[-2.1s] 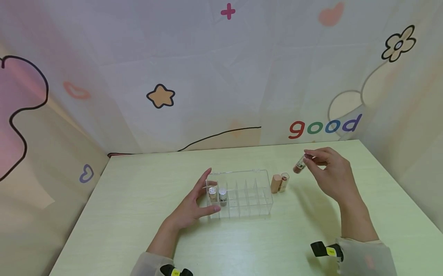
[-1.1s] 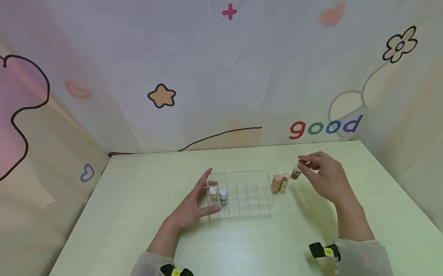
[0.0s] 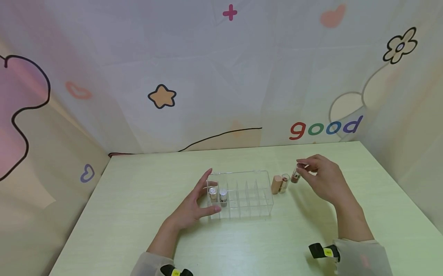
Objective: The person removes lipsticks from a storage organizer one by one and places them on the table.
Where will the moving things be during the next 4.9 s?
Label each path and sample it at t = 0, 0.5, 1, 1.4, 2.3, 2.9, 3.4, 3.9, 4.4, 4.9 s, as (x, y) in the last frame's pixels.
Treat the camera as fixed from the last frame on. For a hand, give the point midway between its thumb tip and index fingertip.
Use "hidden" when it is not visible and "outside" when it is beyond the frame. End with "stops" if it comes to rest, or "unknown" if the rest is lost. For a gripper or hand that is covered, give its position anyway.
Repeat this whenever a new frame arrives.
white-capped lipstick with dusty pink base: (296, 175) (294, 179) (293, 182) stops
right hand: (295, 165) (291, 170) (290, 173) (289, 174) (289, 175) (289, 171) (286, 168) (274, 171) (264, 175) (252, 180)

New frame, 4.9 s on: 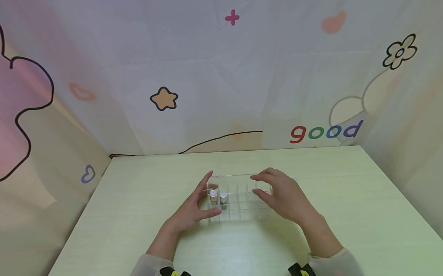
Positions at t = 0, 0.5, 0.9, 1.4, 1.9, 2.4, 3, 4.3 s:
right hand: (253, 182) (243, 188) (237, 192) (230, 191) (225, 192) (223, 192) (223, 194) (226, 189)

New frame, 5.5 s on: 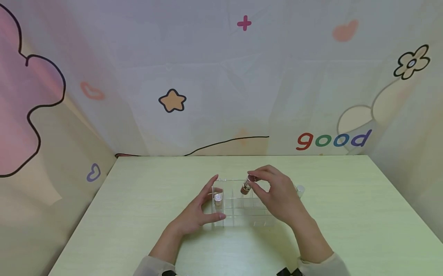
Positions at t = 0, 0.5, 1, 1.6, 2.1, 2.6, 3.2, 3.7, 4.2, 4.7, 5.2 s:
white-capped lipstick with reddish-brown base: (247, 186) (261, 178) (274, 174) (289, 174) (304, 174) (316, 176) (317, 185) (312, 189) (310, 192) (307, 195) (306, 196)
right hand: (249, 177) (264, 170) (276, 166) (290, 163) (304, 163) (316, 165) (314, 173) (309, 178) (307, 182) (304, 185) (303, 187)

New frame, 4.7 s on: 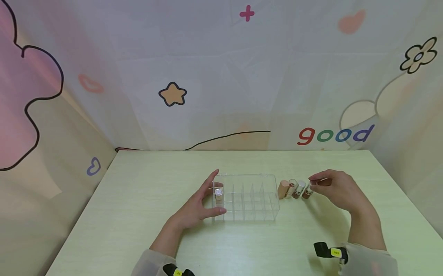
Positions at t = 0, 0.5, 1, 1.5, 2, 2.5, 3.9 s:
right hand: (306, 181) (304, 182) (304, 183) (303, 183) (303, 182) (304, 171) (274, 166)

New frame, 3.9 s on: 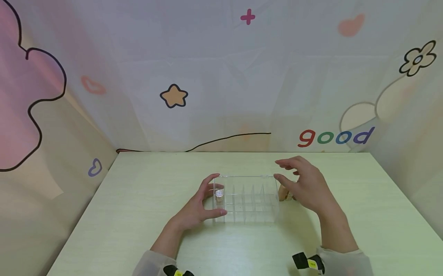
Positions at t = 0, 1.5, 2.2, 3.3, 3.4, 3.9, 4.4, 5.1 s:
right hand: (275, 168) (243, 179) (235, 184) (223, 192) (223, 192) stops

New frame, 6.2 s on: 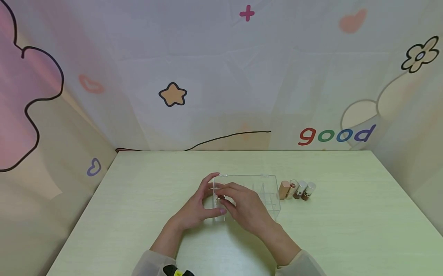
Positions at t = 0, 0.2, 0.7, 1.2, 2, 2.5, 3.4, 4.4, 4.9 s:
beige lipstick in clear case with shiny top: (219, 198) (219, 198) (220, 197) (221, 194) (225, 189) (228, 186) (239, 179) (255, 173) (260, 172)
right hand: (220, 194) (220, 193) (222, 190) (225, 186) (231, 181) (233, 180) (244, 173) (261, 166) (266, 164)

